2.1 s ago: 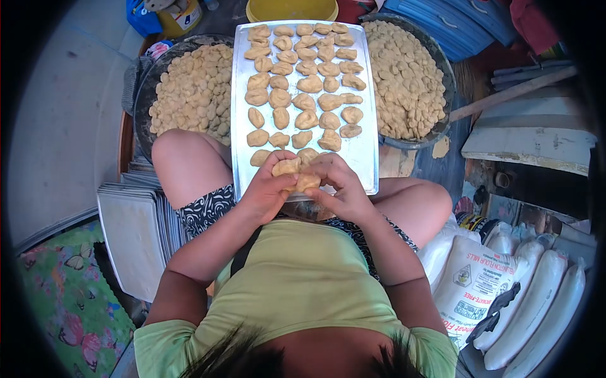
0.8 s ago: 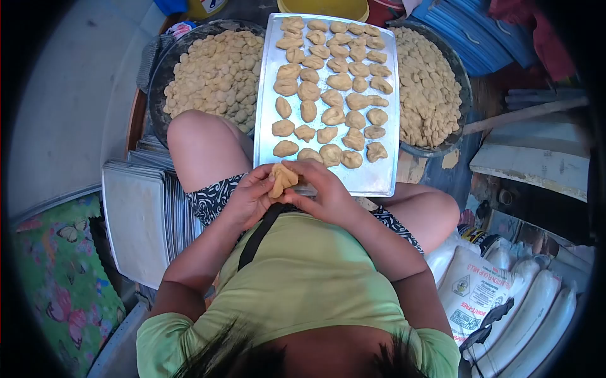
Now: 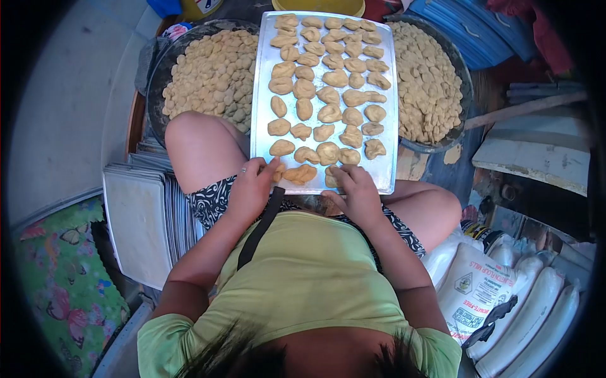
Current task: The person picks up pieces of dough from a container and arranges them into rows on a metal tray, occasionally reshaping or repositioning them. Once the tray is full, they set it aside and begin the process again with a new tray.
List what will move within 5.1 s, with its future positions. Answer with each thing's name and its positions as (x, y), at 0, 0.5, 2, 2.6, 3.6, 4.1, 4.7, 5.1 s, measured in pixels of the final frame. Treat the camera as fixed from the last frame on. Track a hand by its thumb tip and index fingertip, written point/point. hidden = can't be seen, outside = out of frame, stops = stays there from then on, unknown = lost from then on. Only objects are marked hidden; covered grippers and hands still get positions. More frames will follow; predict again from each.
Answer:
dough piece: (332, 177) hidden (388, 164) (375, 172) (373, 168) stops
left hand: (268, 179)/(275, 161) (287, 183)/(299, 171) (391, 176)/(394, 148) (337, 193)/(341, 174) (335, 192)/(351, 177) (330, 195)/(355, 178) (323, 166)/(335, 130) (285, 151)/(265, 93)
right hand: (334, 182)/(337, 171) (339, 180)/(345, 168) (400, 164)/(402, 158) (378, 176)/(382, 165) (376, 166)/(380, 155) (381, 115)/(384, 103) (371, 49)/(374, 42) (368, 89)/(375, 82)

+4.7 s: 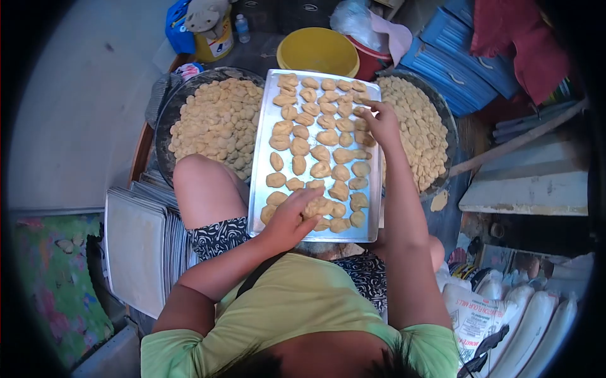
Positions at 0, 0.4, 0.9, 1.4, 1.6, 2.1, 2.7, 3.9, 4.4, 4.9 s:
metal baking tray: (135, 252) (135, 252) (138, 257) (128, 224) (176, 181) (288, 146) (318, 157) (318, 151) stops
clump of dough pieces: hidden hidden hidden hidden hidden hidden hidden (408, 165) (419, 146) (345, 139)
left hand: (312, 216)/(323, 186) (280, 202)/(267, 151) (170, 239)/(149, 228) (153, 219)/(126, 196) (223, 208)/(182, 168) (219, 134)/(224, 130) (257, 163)/(257, 150) (399, 164)/(415, 141) (415, 139)/(419, 133) (334, 153)/(343, 121)
right hand: (360, 110)/(363, 103) (354, 149)/(361, 142) (235, 186)/(230, 151) (192, 276)/(169, 240) (194, 243)/(186, 204) (367, 102)/(363, 99) (372, 133)/(385, 122) (414, 177)/(423, 157) (425, 149)/(429, 139) (356, 154)/(359, 120)

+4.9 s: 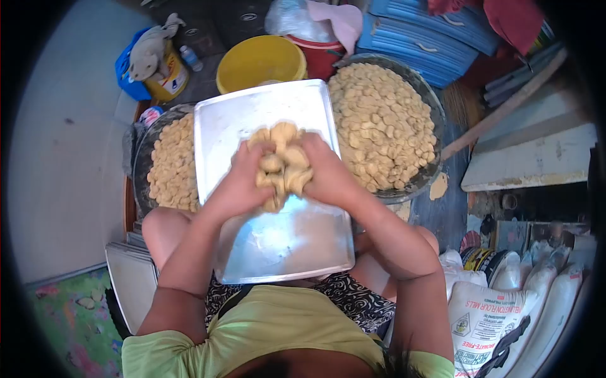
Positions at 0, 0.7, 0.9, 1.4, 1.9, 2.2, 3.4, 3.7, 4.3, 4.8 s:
clump of dough pieces: (281, 166) (262, 189) stops
dough piece: hidden (225, 129) (219, 120) (213, 117) (207, 114) stops
dough piece: hidden (230, 142) (230, 133) (235, 109) stops
dough piece: hidden hidden hidden (251, 120) (280, 94) (282, 94) (295, 95) stops
left hand: (270, 186)/(273, 146) (222, 127)/(219, 112) (220, 119)/(216, 102) (213, 110)/(213, 100) (246, 107)/(253, 98) (251, 106)/(254, 98) (210, 134)/(211, 123) (232, 133)/(233, 120) (247, 130)/(254, 115) (259, 152)/(258, 133)
right hand: (299, 179)/(291, 139) (251, 143)/(252, 127) (223, 121)/(223, 106) (255, 122)/(255, 111) (273, 100)/(278, 88) (259, 123)/(263, 110) (256, 129)/(254, 116) (236, 168)/(239, 154) (284, 119)/(280, 116) (284, 139)/(283, 127)

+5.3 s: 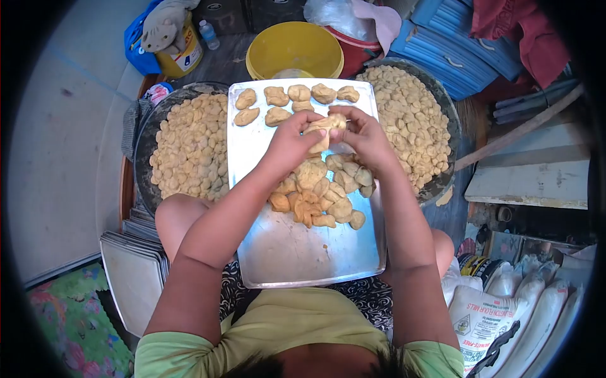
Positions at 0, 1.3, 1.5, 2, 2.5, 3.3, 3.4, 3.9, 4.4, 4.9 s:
dough piece: (333, 123) (349, 114) (350, 114) stops
left hand: (326, 132)/(325, 120) (255, 144)/(257, 133) (264, 143)/(261, 132) (256, 138)/(249, 122) (276, 147)/(282, 135) (286, 181)/(285, 172) (280, 173)/(281, 162) (278, 161)/(282, 149) (308, 150)/(308, 140) (301, 140)/(299, 129)
right hand: (330, 133)/(331, 112) (352, 114)/(352, 102) (333, 120)/(330, 104) (282, 139)/(280, 126) (310, 134)/(308, 128) (323, 136)/(319, 120) (332, 149)/(323, 136) (310, 170)/(306, 141) (325, 159)/(330, 131) (361, 136)/(364, 128)

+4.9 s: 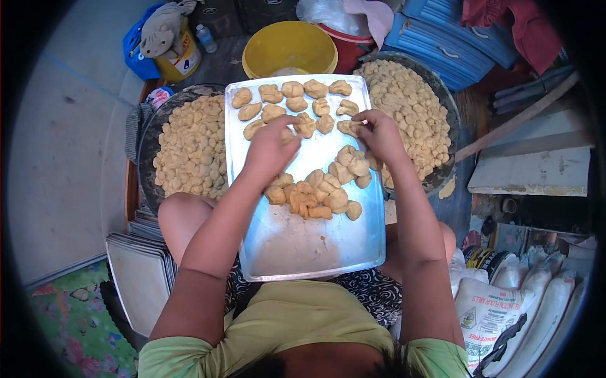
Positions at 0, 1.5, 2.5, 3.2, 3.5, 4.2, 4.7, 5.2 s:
left hand: (295, 134)/(292, 123) (239, 154)/(240, 140) (235, 104)/(237, 91) (275, 157)/(279, 147) (318, 152)/(327, 143) (329, 155)/(330, 147) (338, 105)/(347, 106) (312, 166)/(326, 152)
right hand: (355, 128)/(357, 120) (275, 154)/(269, 139) (329, 135)/(328, 124) (333, 146)/(335, 144) (351, 165)/(351, 158) (359, 144)/(361, 134) (355, 155)/(356, 140) (363, 166)/(369, 153)

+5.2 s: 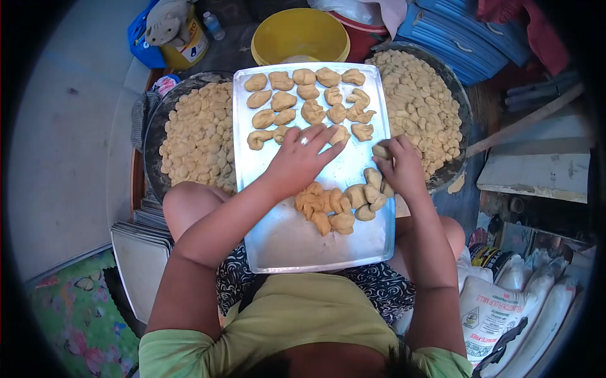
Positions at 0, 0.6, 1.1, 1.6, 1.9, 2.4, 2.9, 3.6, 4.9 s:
left hand: (324, 156)/(339, 143) (259, 170)/(255, 157) (288, 162)/(290, 145) (329, 171)/(335, 158) (326, 159)/(331, 150) (334, 184)/(336, 175) (265, 181)/(266, 169) (302, 189)/(308, 176) (363, 202)/(365, 192)
right hand: (376, 158)/(383, 145) (294, 187)/(299, 174) (317, 189)/(316, 175) (358, 155)/(356, 140) (368, 158)/(367, 144) (362, 163)/(370, 152) (310, 181)/(315, 171) (325, 196)/(330, 183) (383, 191)/(381, 174)

